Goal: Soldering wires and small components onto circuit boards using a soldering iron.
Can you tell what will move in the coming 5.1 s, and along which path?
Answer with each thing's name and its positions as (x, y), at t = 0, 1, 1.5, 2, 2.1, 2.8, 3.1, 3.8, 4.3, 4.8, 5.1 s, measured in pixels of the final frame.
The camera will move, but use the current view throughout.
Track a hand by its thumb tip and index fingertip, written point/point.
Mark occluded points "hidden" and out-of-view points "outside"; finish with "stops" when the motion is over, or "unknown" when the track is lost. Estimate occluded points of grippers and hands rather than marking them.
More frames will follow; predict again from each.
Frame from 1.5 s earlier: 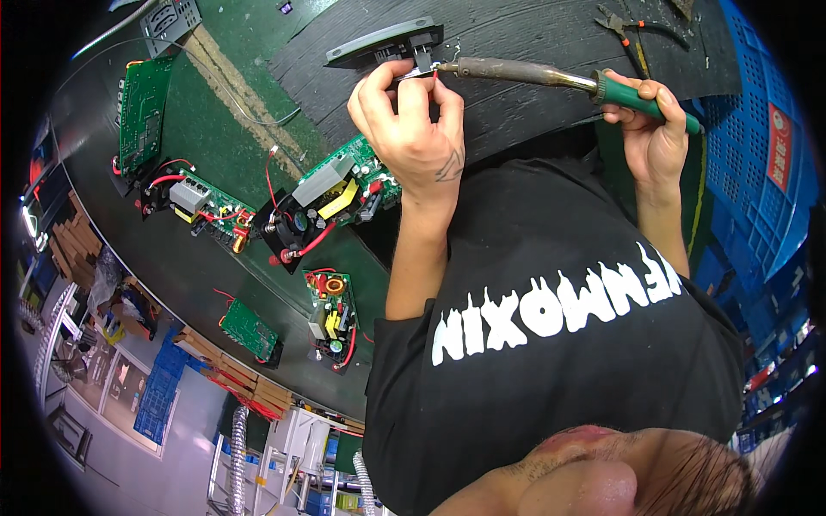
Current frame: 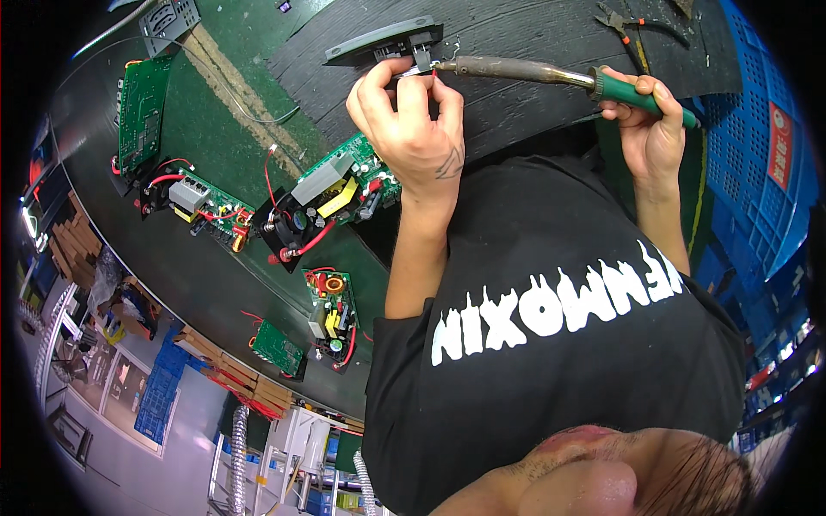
green-handled soldering iron: (574, 79) (582, 74) (585, 73) (587, 70) (587, 70) (602, 60) (627, 42) (555, 5) (457, 6) (445, 40) (453, 35)
green circuit board with red wires: (336, 190) (336, 190) (336, 190) (336, 190) (336, 190) (331, 205) (287, 283) (229, 356) (277, 377) stops
black socket panel: hidden (383, 43) (385, 43) (388, 41) (388, 41) (384, 34) (438, 151) (232, 400) (263, 372) stops
green circuit board with red wires: (276, 348) (276, 348) (276, 348) (276, 348) (276, 348) (276, 348) (276, 348) (276, 348) (334, 398) (337, 406) (291, 438)
right hand: (660, 89)/(640, 92) (665, 90)/(648, 91) (670, 90)/(648, 86) (673, 91)/(652, 85) (673, 91)/(652, 85) (686, 89)/(669, 84) (694, 72)/(677, 60) (659, 20)/(635, 15) outside (555, 12)/(519, 16) outside/(507, 6)

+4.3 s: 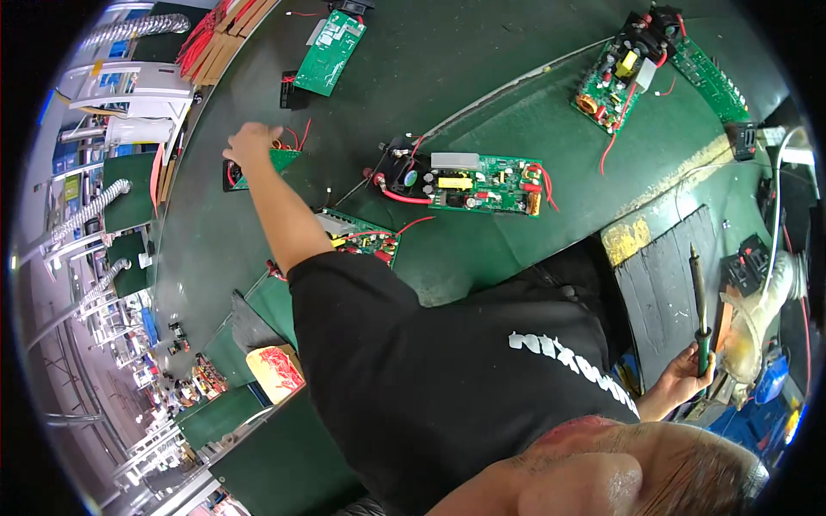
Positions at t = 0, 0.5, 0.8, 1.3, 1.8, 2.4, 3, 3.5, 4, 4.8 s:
green-handled soldering iron: (702, 313) (688, 306) (691, 311) (672, 372) (674, 388) (670, 390) (668, 394) (664, 404) (664, 402) (666, 398)
green circuit board with red wires: (274, 161) (246, 164) (258, 107) (670, 155) (673, 263) (697, 295) stops
black socket panel: (741, 139) (741, 139) (741, 139) (741, 139) (741, 139) (741, 139) (744, 181) (720, 269) (705, 278) (701, 277)
left hand: (274, 123)/(260, 128) (244, 146)/(236, 153) (177, 110)/(191, 101) (617, 119)/(607, 90) (656, 305)/(662, 296) (722, 182)/(733, 180) (741, 178)/(742, 168) (724, 252)/(729, 253) (710, 263)/(713, 263) (696, 188)/(703, 192)
right hand: (711, 364)/(710, 352) (703, 360)/(701, 345) (707, 353)/(704, 339) (680, 416)/(679, 406) (676, 431)/(674, 423) (665, 433)/(664, 425) (658, 439)/(658, 432) stops

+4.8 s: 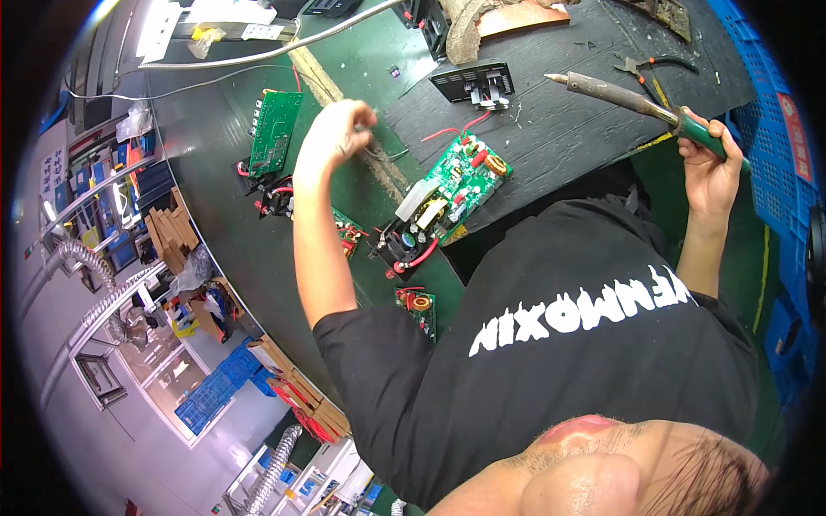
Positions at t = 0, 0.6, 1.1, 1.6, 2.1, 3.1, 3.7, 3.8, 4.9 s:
green-handled soldering iron: (656, 111) (647, 113) (637, 121) (617, 121) (607, 118) (606, 116) (621, 111) (621, 111) hidden
silver solder wire: (226, 76) (246, 122) (378, 91) (376, 96) (372, 99) (369, 106) (367, 109) (367, 109) (360, 112)
left hand: (372, 131)/(373, 118) (388, 182)/(383, 175) (503, 142)/(499, 141) (500, 142)/(496, 147) (502, 141)/(496, 147) (500, 142)/(495, 146) (503, 136)/(498, 138) stops
right hand: (724, 133)/(712, 134) (713, 128)/(702, 131) (705, 125)/(692, 130) (683, 120)/(668, 126) (674, 115)/(657, 119) (672, 114)/(655, 118) (685, 114)/(670, 116) (685, 113)/(670, 117) unknown

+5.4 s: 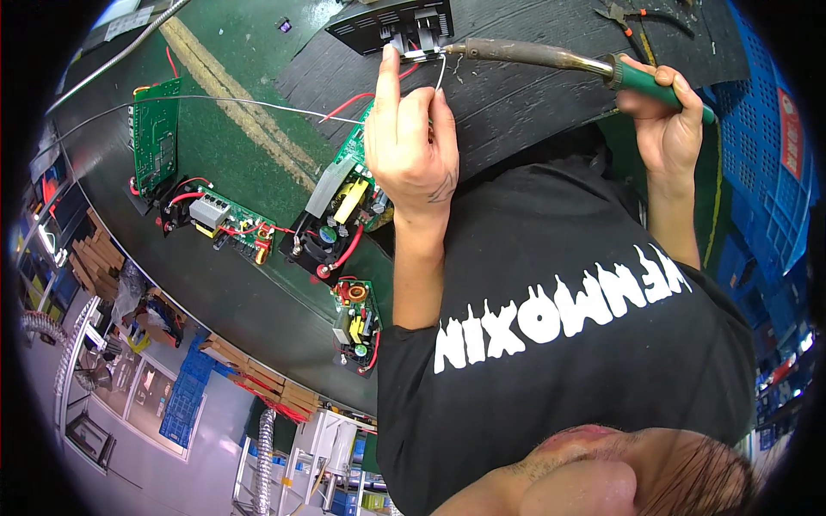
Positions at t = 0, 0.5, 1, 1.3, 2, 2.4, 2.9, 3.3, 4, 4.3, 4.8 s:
green-handled soldering iron: (589, 64) (601, 61) (612, 60) (613, 62) (604, 61) (608, 61) (608, 64) (583, 66) (578, 65) stops
green circuit board with red wires: (341, 196) (341, 196) (341, 196) (341, 196) (344, 200) (355, 194) (360, 194) (354, 193) stops
silver solder wire: (222, 98) (186, 166) (202, 93) stops
left hand: (438, 95)/(430, 98) (330, 188)/(320, 178) (389, 96)/(372, 84) (408, 94)/(396, 86) (376, 99)/(375, 90) (440, 100)/(437, 90) (445, 97)/(441, 87) (435, 84)/(429, 80) (437, 83)/(431, 80) stops
right hand: (678, 83)/(658, 82) (686, 82)/(669, 82) (694, 88)/(679, 85) (694, 88)/(678, 86) (687, 83)/(671, 82) (689, 83)/(673, 81) (688, 80)/(675, 82) (670, 77)/(653, 79) (664, 71)/(646, 75) unknown

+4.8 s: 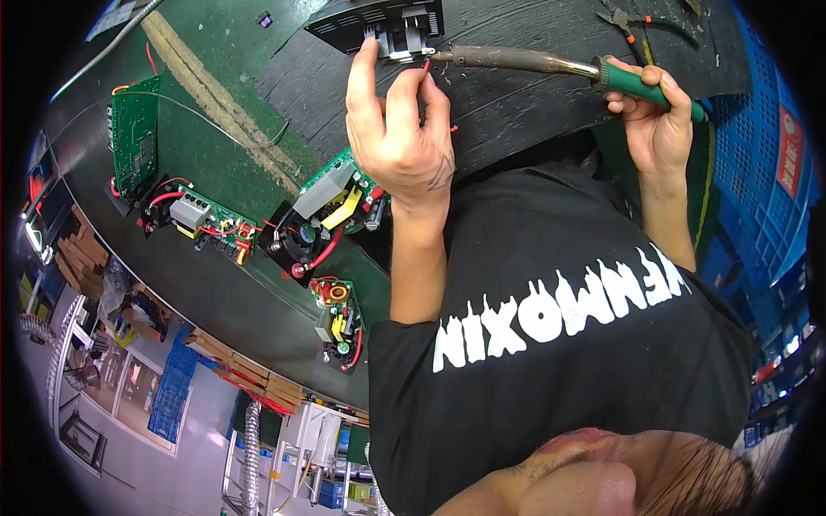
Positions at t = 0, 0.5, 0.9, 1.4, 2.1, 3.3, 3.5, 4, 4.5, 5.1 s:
green-handled soldering iron: (576, 68) (574, 67) (577, 69) (582, 68) hidden hidden (602, 68) (600, 68) (591, 75) (586, 73)
black socket panel: (376, 25) (374, 25) (375, 24) (374, 24) (374, 25) (374, 26) (375, 24) (377, 35) (383, 48) (381, 45)

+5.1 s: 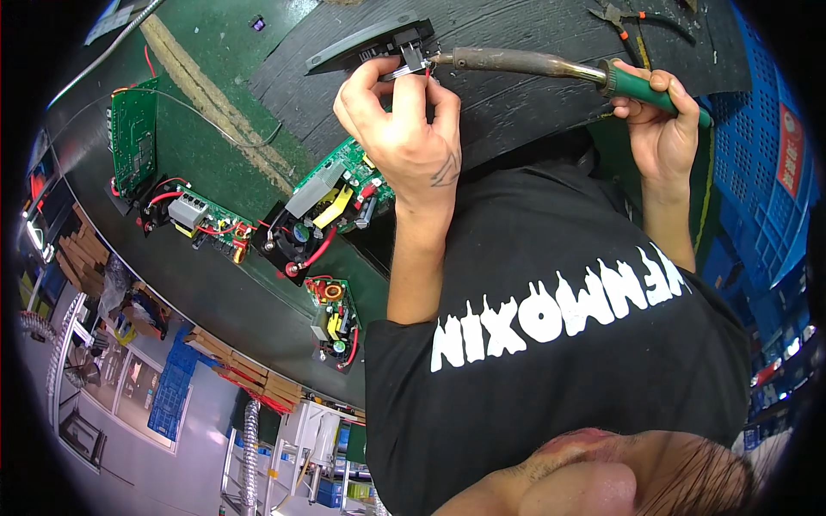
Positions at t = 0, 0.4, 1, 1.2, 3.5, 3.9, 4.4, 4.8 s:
green-handled soldering iron: (580, 71) (578, 76) (577, 77) (578, 81) (579, 80) (579, 79) (593, 75) (602, 69)
right hand: (675, 86)/(656, 89) (671, 86)/(652, 92) (672, 88)/(652, 93) (676, 94)/(654, 98) (677, 93)/(656, 97) (675, 91)/(653, 96) (684, 93)/(665, 95) (689, 92)/(672, 92)

